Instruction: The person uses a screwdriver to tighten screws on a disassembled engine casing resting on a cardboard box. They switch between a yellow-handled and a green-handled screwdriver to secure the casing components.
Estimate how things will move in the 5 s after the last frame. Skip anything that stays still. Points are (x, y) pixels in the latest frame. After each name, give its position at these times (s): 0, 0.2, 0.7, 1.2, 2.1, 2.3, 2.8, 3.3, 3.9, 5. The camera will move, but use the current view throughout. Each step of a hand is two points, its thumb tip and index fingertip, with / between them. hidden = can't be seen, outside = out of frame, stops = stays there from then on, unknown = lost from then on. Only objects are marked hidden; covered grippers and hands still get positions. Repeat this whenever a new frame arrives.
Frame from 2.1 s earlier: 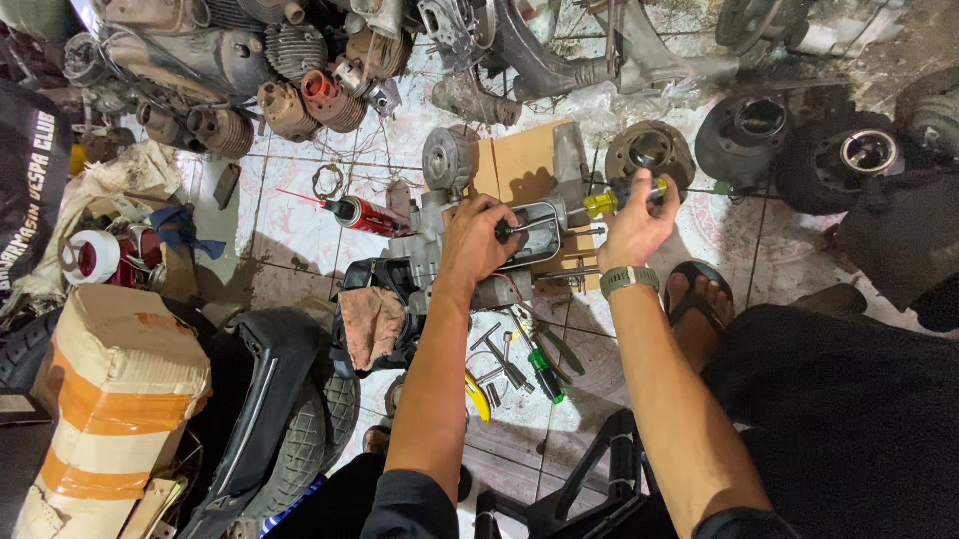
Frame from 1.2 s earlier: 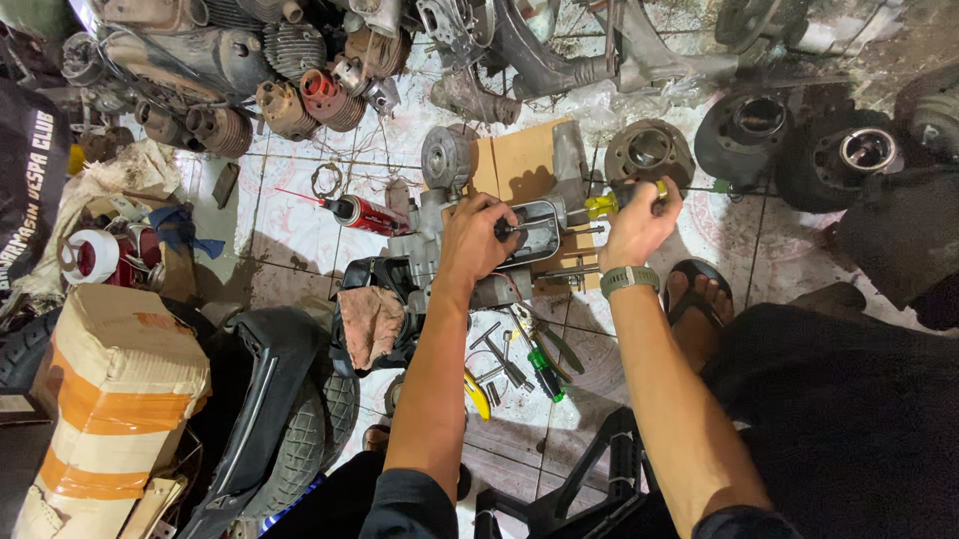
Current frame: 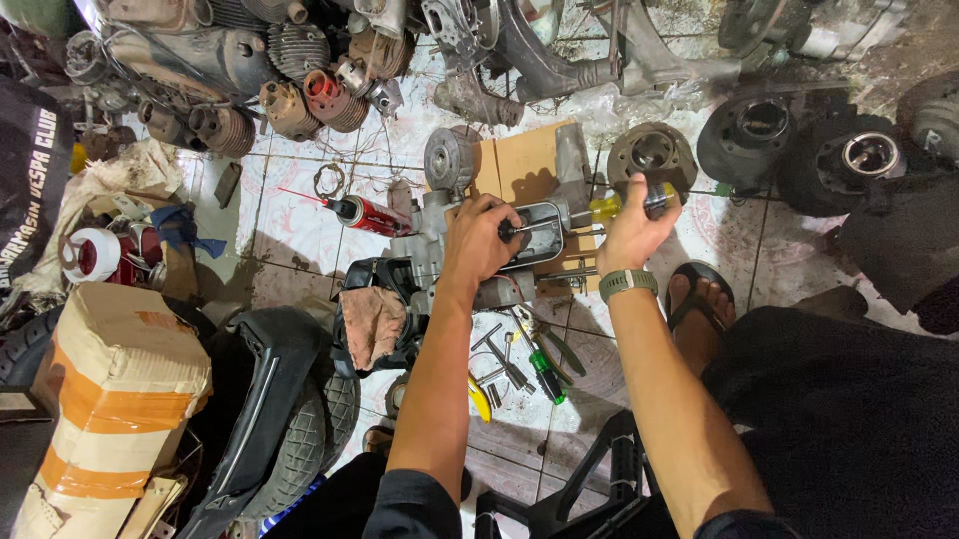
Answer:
right hand: (638, 171)/(669, 180) (638, 183)/(668, 187) (645, 193)/(673, 190) (642, 185)/(668, 183) (640, 187)/(663, 187) (639, 186)/(661, 185) (642, 181)/(664, 187) (647, 183)/(667, 182) (658, 181)/(673, 183) (656, 183)/(670, 190)

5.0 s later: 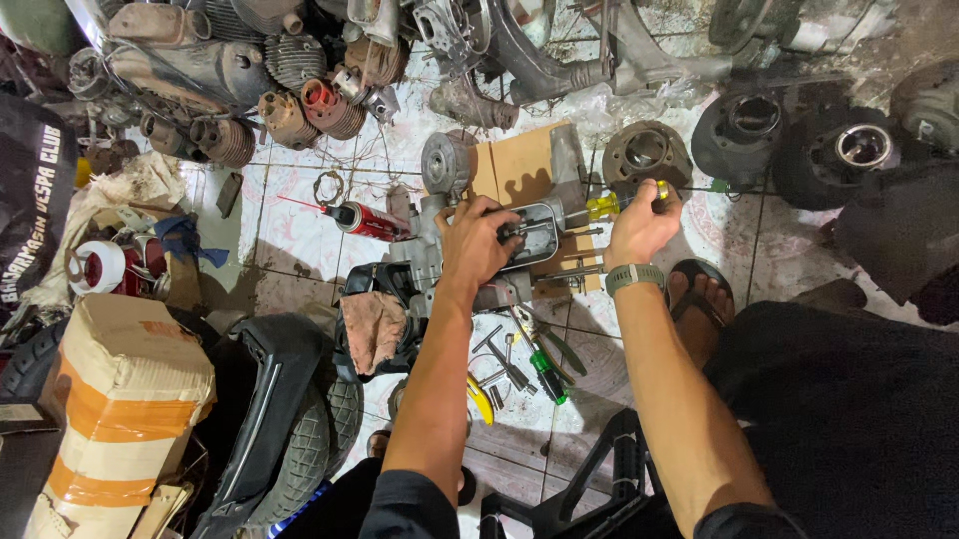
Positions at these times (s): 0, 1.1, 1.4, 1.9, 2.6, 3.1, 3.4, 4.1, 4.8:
yellow and black handled screwdriver: (602, 207) (608, 181) (606, 183) (607, 181) (568, 225) (595, 296) (598, 272) (583, 260) (580, 268)
left hand: (516, 242)/(515, 223) (520, 234)/(514, 234) (527, 236)/(523, 233) (535, 220)/(534, 220) (537, 341)/(536, 335) (544, 309)/(545, 314) (545, 314)/(547, 322) (544, 302)/(551, 317) (561, 302)/(553, 328)
right hand: (649, 179)/(664, 186) (609, 158)/(640, 138) (608, 158)/(638, 138) (610, 155)/(639, 137) (542, 224)/(562, 193) (574, 259)/(595, 233) (590, 234)/(621, 211) (577, 228)/(603, 210) (574, 231)/(600, 211)

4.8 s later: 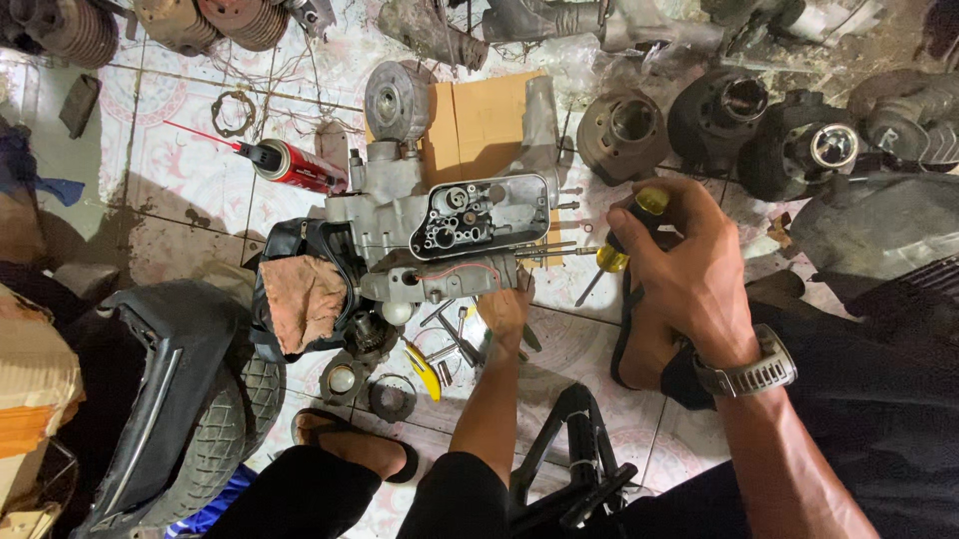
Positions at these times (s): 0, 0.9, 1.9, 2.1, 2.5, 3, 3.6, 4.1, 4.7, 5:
yellow and black handled screwdriver: (613, 256) (553, 270) (487, 353) (480, 350) (483, 360) (487, 416) (519, 357) (502, 400) (491, 408) (480, 394)
left hand: (530, 274)/(516, 300) (507, 333)/(502, 314) (417, 495)/(430, 485) (399, 480)/(402, 485) (371, 466)/(382, 483) (340, 441)/(366, 477) (341, 458)/(357, 437) outside/(249, 531) outside/(288, 507) (332, 494)/(347, 466)
right hand: (617, 212)/(642, 188) (557, 252)/(580, 216) (464, 363)/(476, 331) (441, 344)/(486, 341) (451, 370)/(454, 353) (475, 476)/(469, 429) (513, 397)/(512, 369) (464, 417)/(479, 396) (456, 415)/(469, 408) (431, 400)/(468, 400)

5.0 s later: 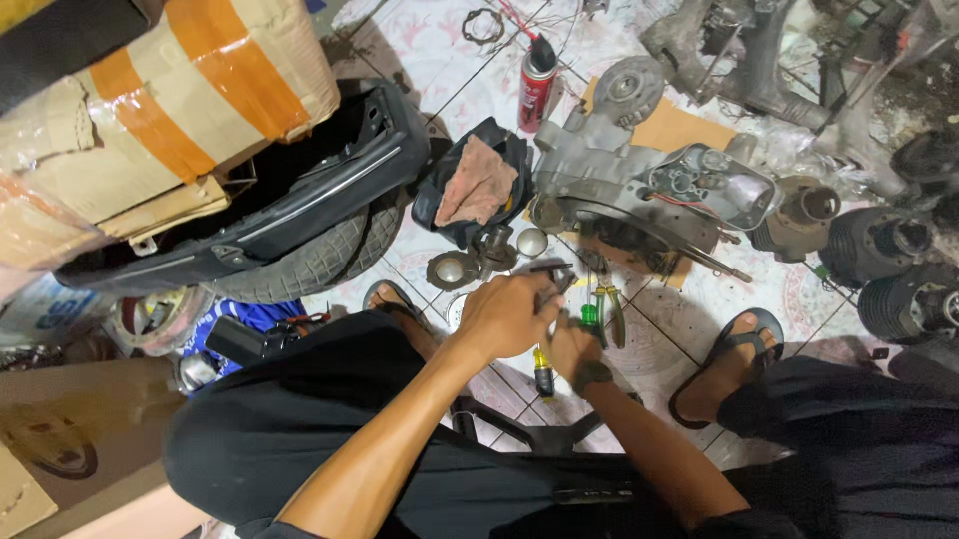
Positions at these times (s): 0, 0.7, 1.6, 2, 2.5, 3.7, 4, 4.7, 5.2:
green and black handled screwdriver: (590, 314) (597, 312) (589, 303) (563, 292) (569, 299) (592, 323) (585, 306) (570, 287) (571, 287)
left hand: (555, 303)/(552, 299) (571, 317)/(564, 314) (592, 253)/(592, 249) (586, 247)/(585, 242) (593, 240)/(590, 233) (564, 260)/(566, 255) (576, 239)/(576, 235) (584, 253)/(591, 238) (586, 254)/(594, 238)
right hand: (536, 329)/(557, 351) (578, 341)/(603, 314) (585, 299)/(596, 285) (573, 286)/(577, 275) (567, 304)/(569, 290) (589, 333)/(588, 321) (579, 315)/(580, 301) (568, 290)/(569, 281) (568, 291)/(574, 277)

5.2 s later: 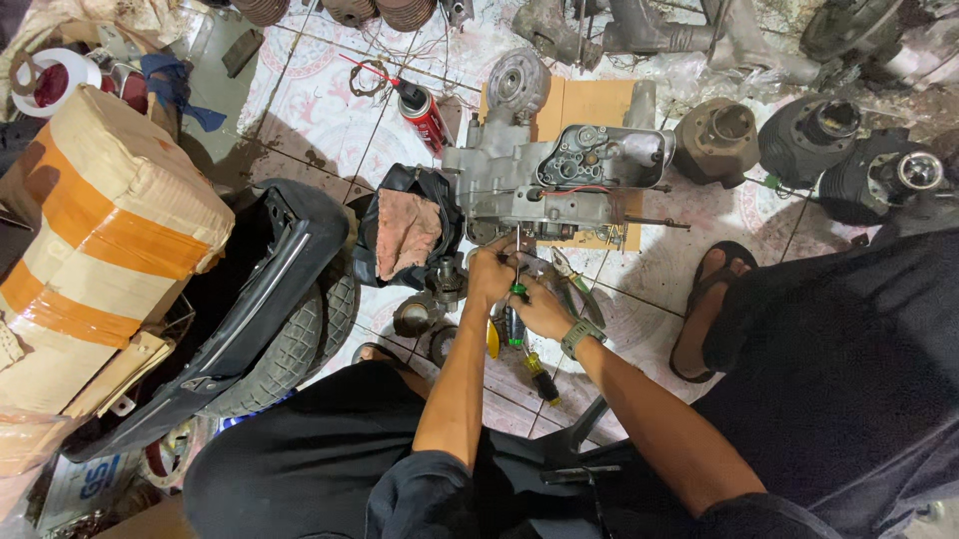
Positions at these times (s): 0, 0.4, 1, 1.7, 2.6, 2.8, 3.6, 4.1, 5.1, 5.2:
left hand: (519, 256)/(521, 238) (519, 256)/(519, 239) (516, 251)/(515, 235) (483, 218)/(475, 195) (481, 215)/(477, 201) (480, 217)/(478, 201) (522, 251)/(517, 248) stops
right hand: (507, 300)/(515, 282) (510, 300)/(516, 285) (506, 284)/(501, 288) (505, 290)/(502, 309) (504, 296)/(504, 311) (502, 297)/(507, 309) (501, 306)/(521, 294) (509, 314)/(514, 306) (514, 277)/(507, 278) (520, 277)/(510, 284)

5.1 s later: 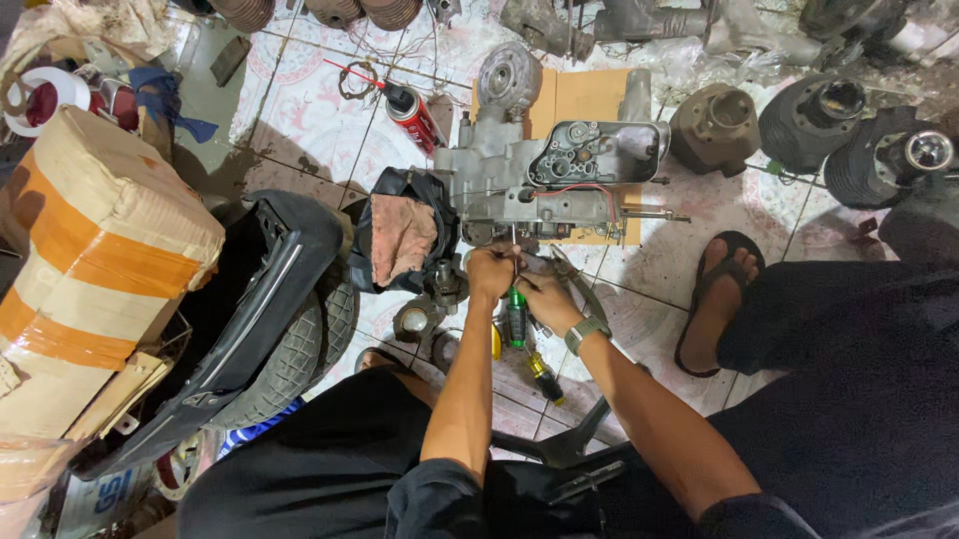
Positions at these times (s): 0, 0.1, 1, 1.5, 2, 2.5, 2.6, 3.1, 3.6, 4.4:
left hand: (517, 249)/(516, 246) (521, 251)/(517, 247) (523, 248)/(516, 247) (522, 245)/(516, 245) (514, 239)/(517, 236) (520, 221)/(514, 226) (521, 222)/(514, 225) (521, 223)/(517, 224) (519, 224)/(512, 225) (519, 229)/(509, 227)

